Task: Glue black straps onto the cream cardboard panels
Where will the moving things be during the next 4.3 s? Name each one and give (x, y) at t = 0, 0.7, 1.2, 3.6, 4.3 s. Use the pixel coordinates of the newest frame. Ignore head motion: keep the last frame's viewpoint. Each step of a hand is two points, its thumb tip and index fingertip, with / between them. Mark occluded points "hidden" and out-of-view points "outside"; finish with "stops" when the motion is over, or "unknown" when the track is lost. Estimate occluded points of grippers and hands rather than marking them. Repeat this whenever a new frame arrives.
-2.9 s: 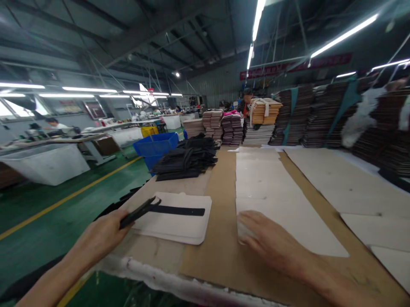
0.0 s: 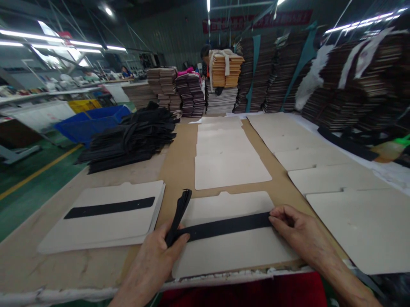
bundle of black straps: (177, 222) (176, 221) (177, 221) (181, 251) (180, 254)
black strap: (225, 226) (227, 224) (227, 223) (238, 224) (235, 223)
left hand: (186, 232)/(182, 234) (187, 227)/(185, 224) (187, 227)/(185, 223) (179, 250)/(197, 235) (179, 257)/(201, 231)
right hand: (270, 216)/(272, 221) (272, 214)/(270, 217) (273, 216)/(269, 216) (276, 225)/(270, 221) (281, 236)/(260, 221)

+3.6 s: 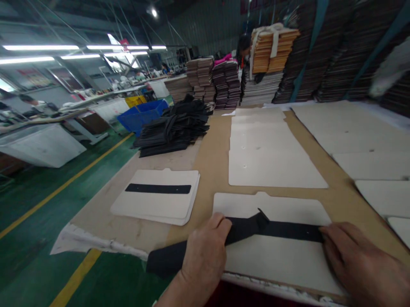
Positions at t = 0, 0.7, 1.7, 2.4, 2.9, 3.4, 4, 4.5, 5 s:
bundle of black straps: (215, 240) (213, 243) (88, 215) (149, 191) (238, 180) (214, 251) (248, 254) (254, 252) (255, 249)
cream cardboard panel: (272, 237) (269, 235) (194, 186) (153, 193) stops
cream cardboard panel: (274, 166) (274, 166) (274, 166) (274, 166) (264, 175) (269, 236) (269, 232) stops
black strap: (275, 229) (271, 227) (199, 172) (155, 186) stops
left hand: (213, 239)/(230, 229) (212, 246)/(233, 226) (97, 212)/(118, 196) (153, 198)/(161, 198) (234, 192)/(232, 185) (228, 286)/(228, 287) (273, 285)/(274, 296) (273, 281)/(279, 302) (275, 273)/(277, 285)
right hand: (331, 243)/(320, 235) (341, 259)/(307, 233) unknown

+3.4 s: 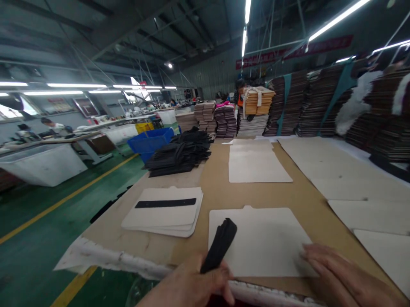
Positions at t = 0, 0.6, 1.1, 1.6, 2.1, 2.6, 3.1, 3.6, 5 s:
bundle of black straps: (217, 251) (243, 251) (248, 254) (249, 249) (250, 249) (244, 245) (208, 235) (211, 222) (213, 236)
black strap: hidden hidden hidden (258, 243) (258, 242) (262, 245) (261, 251) (254, 233) (256, 236)
left hand: (227, 273)/(228, 285) (259, 267)/(264, 288) (262, 271)/(269, 297) (263, 262)/(267, 282) (266, 262)/(270, 292) (260, 255)/(268, 269) (221, 251)/(216, 251) (219, 233)/(215, 237) (220, 240)/(219, 247)
right hand: (315, 272)/(300, 258) (270, 251)/(260, 231) (272, 249)/(267, 233) (271, 245)/(264, 229) (270, 246)/(263, 228) (274, 247)/(277, 256) (306, 245)/(307, 248) (292, 228)/(297, 227) (293, 232)/(293, 235)

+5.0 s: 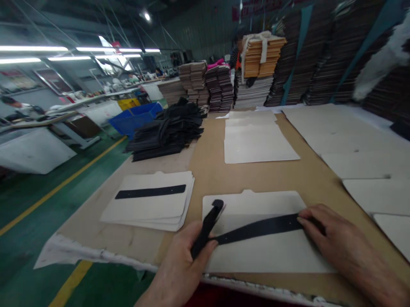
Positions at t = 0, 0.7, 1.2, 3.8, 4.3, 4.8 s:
bundle of black straps: (205, 232) (210, 213) (211, 212) (61, 210) (98, 186) (146, 213)
cream cardboard panel: (259, 232) (259, 232) (259, 232) (131, 182) (144, 198) (144, 198)
black strap: (258, 228) (260, 224) (260, 224) (137, 176) (147, 192) (147, 192)
left hand: (214, 238)/(213, 244) (211, 226)/(210, 224) (210, 226)/(208, 226) (74, 209)/(100, 188) (121, 182)/(130, 187) unknown
right hand: (301, 220)/(300, 223) (302, 221)/(302, 220) (303, 220)/(304, 221) (184, 181)/(171, 183) (229, 166)/(225, 157) (280, 149)/(280, 151)

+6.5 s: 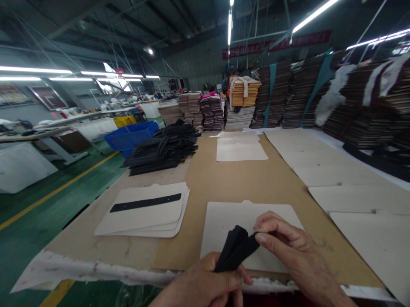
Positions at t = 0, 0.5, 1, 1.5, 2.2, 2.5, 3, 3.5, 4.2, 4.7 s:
bundle of black straps: (229, 253) (185, 247) (200, 252) (202, 231) (206, 225) (206, 223) (206, 223) (201, 246) (203, 230) (205, 229)
black strap: (245, 249) (245, 236) (260, 245) (250, 237) (251, 228) (251, 227) (251, 227) (256, 234) (256, 231) (257, 230)
left hand: (244, 282)/(249, 287) (199, 253)/(199, 260) (215, 275)/(211, 261) (210, 238)/(207, 236) (214, 226)/(211, 224) (214, 225)/(212, 223) (214, 225)/(212, 223) (213, 240)/(216, 242) (212, 227)/(212, 229) (213, 225)/(212, 226)
right hand: (257, 234)/(261, 243) (292, 208)/(296, 209) (305, 238)/(306, 242) (293, 236)/(299, 236) (293, 225)/(297, 227) (294, 228)/(297, 227) (293, 227)/(295, 226) (291, 232)/(295, 232) (294, 231)/(297, 236) (293, 233)/(297, 235)

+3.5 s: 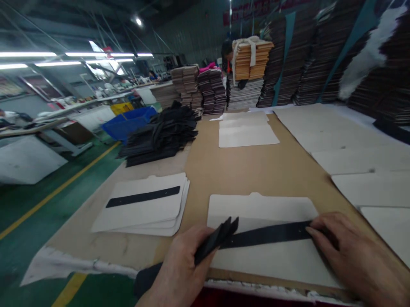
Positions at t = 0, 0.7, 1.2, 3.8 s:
bundle of black straps: (202, 250) (205, 228) (207, 226) (60, 223)
cream cardboard panel: (266, 237) (266, 237) (266, 237) (118, 193)
black strap: (266, 234) (266, 228) (267, 227) (128, 184)
left hand: (215, 243)/(220, 244) (214, 225)/(215, 225) (215, 222)/(215, 222) (74, 224)/(97, 201)
right hand: (308, 230)/(312, 228) (312, 228)/(314, 233) (311, 230)/(314, 232) (172, 191)/(160, 192)

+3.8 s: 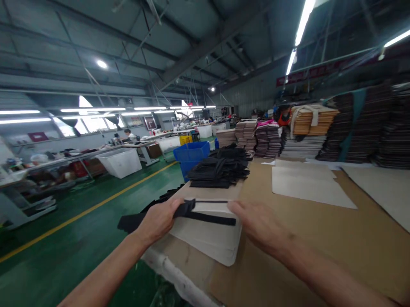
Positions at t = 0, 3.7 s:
bundle of black straps: (167, 213) (282, 162)
left hand: (173, 217)/(184, 206) (280, 169)/(276, 167)
right hand: (241, 218)/(229, 216) (322, 171)/(325, 167)

